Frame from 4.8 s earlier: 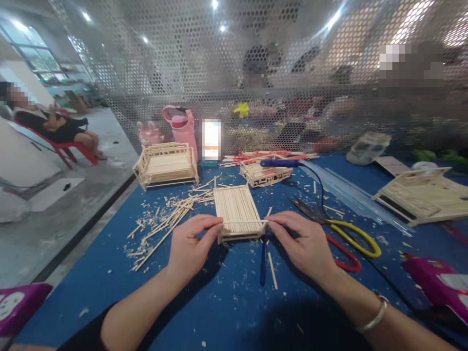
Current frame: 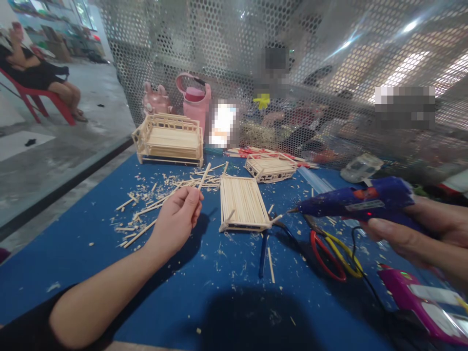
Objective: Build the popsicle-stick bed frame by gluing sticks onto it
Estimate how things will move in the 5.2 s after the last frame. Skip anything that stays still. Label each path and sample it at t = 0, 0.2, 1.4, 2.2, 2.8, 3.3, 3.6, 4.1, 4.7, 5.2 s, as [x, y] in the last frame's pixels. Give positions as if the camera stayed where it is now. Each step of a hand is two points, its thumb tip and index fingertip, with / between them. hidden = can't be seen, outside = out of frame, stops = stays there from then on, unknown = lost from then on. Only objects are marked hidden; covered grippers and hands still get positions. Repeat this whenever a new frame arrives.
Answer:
short wooden stick: [203, 181] [202, 181] [203, 180] [204, 180] [205, 180] [199, 179] [206, 190] [264, 215] [267, 209] [256, 211]
blue hot glue gun: hidden hidden hidden [280, 194] [278, 192] [341, 133] [288, 151] [289, 161] stops
left hand: [203, 186]/[202, 203] [202, 185]/[201, 202] [200, 188]/[202, 198] [200, 190]/[202, 199] [199, 190]/[203, 198] [196, 187]/[198, 194] [195, 190]/[199, 194] [227, 211]/[250, 206] [235, 206]/[244, 185] [212, 203]/[231, 200]

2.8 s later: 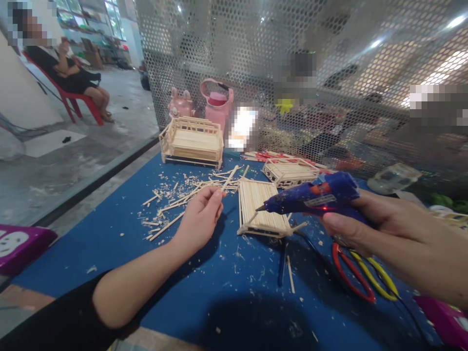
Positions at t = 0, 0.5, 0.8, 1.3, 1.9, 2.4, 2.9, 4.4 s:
short wooden stick: [228, 180] [222, 179] [229, 190] [292, 219] [292, 213] [279, 215] stops
blue hot glue gun: [314, 197] [380, 140] [312, 156] [312, 166] stops
left hand: [222, 190]/[225, 198] [221, 186]/[220, 194] [220, 189]/[222, 193] [254, 212]/[279, 209] [264, 208]/[273, 188] [237, 203]/[256, 201] [240, 210]/[263, 209] [241, 207]/[262, 200]
right hand: [315, 215]/[307, 217] [369, 155]/[363, 153] [317, 158]/[310, 155] [344, 213]/[321, 207] [331, 217]/[324, 221] [313, 218]/[306, 221] [311, 218]/[305, 221] [347, 211]/[329, 207]

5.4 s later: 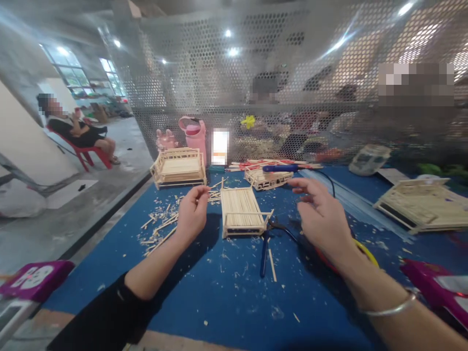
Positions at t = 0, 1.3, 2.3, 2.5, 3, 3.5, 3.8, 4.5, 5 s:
popsicle-stick bed frame with corner posts: [242, 212] [242, 212] [242, 212] [242, 212] [242, 212] [242, 212] [242, 212] [240, 209] [230, 205]
short wooden stick: [247, 214] [247, 216] [245, 215] [242, 216] [241, 216] [246, 216] [246, 216] [243, 212] [224, 210]
left hand: [206, 195]/[211, 193] [229, 223]/[231, 214] [231, 224]/[230, 215] [230, 223]/[230, 216] [229, 223]/[228, 207] [228, 224]/[224, 223] [228, 223]/[225, 225] [227, 233]/[224, 218] [212, 218]/[205, 219]
right hand: [299, 207]/[284, 187] [283, 225]/[269, 216] [279, 229]/[266, 209] [265, 235]/[254, 214] [250, 232]/[245, 210] [285, 223]/[269, 218] [284, 224]/[268, 218] [289, 237]/[291, 237] [299, 232]/[295, 236]

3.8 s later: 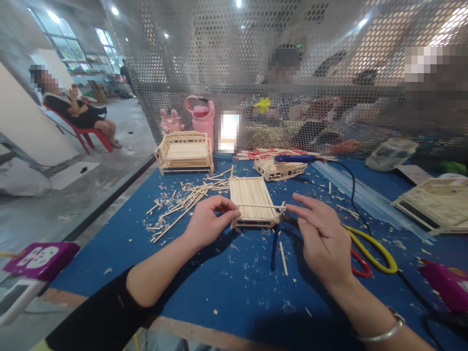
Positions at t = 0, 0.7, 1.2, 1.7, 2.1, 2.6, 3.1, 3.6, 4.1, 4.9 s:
popsicle-stick bed frame with corner posts: [253, 201] [250, 198] [240, 193] [240, 200] [240, 207] [220, 237] [252, 220] [253, 219] stops
short wooden stick: [260, 206] [255, 201] [234, 198] [221, 200] [208, 203] [176, 226] [223, 195] stops
blue-handled cutting pliers: [279, 224] [279, 224] [279, 224] [279, 224] [283, 220] [279, 206] [298, 192] [310, 198] stops
left hand: [239, 212]/[235, 213] [236, 222]/[234, 207] [220, 206]/[214, 206] unknown
right hand: [303, 216]/[284, 209] [299, 229]/[302, 229] [311, 224]/[306, 228] [311, 224]/[305, 228] [296, 233]/[280, 217] [287, 211]/[287, 206] [305, 202]/[303, 201] [306, 222]/[299, 223] [282, 242]/[292, 248] [288, 249]/[309, 259]

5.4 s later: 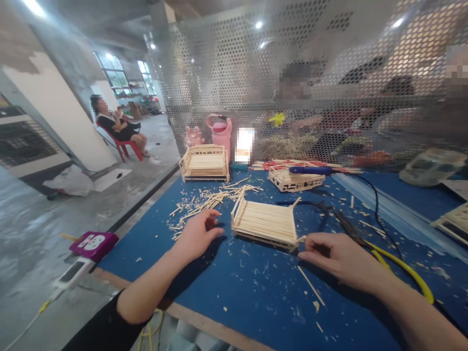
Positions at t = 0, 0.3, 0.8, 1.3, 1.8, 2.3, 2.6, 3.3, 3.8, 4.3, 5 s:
long wooden stick: hidden [207, 213] [261, 247] [281, 231] [275, 225] [274, 223] [274, 224] [272, 224] stops
left hand: [219, 228]/[219, 219] [195, 222]/[193, 225] [210, 240]/[218, 242] [217, 208]/[222, 203] [232, 218]/[230, 211] stops
right hand: [298, 248]/[313, 260] [298, 246]/[309, 258] [323, 263]/[304, 243] [332, 260]/[316, 251] [325, 243]/[314, 239] [323, 238]/[312, 237] [321, 241]/[312, 238] [315, 238]/[305, 235] [314, 238]/[304, 238] stops

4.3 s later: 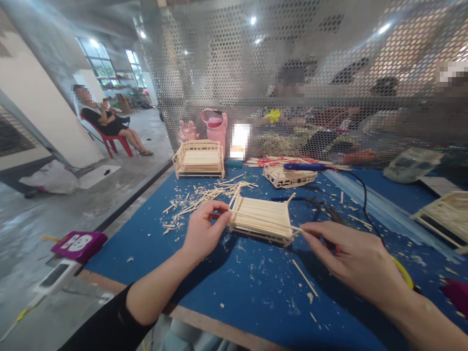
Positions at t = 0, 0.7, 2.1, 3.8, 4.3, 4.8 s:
blue-handled cutting pliers: [314, 204] [314, 204] [314, 204] [352, 244] [364, 259] [333, 289]
long wooden stick: [268, 220] [266, 220] [275, 272] [313, 312] [326, 344] [272, 248]
left hand: [228, 212]/[229, 212] [227, 214]/[228, 210] [280, 275]/[279, 281] [304, 314]/[323, 330] [325, 343]/outside [271, 252]/[277, 270]
right hand: [308, 232]/[299, 233] [308, 233]/[297, 232] [298, 280]/[280, 277] unknown

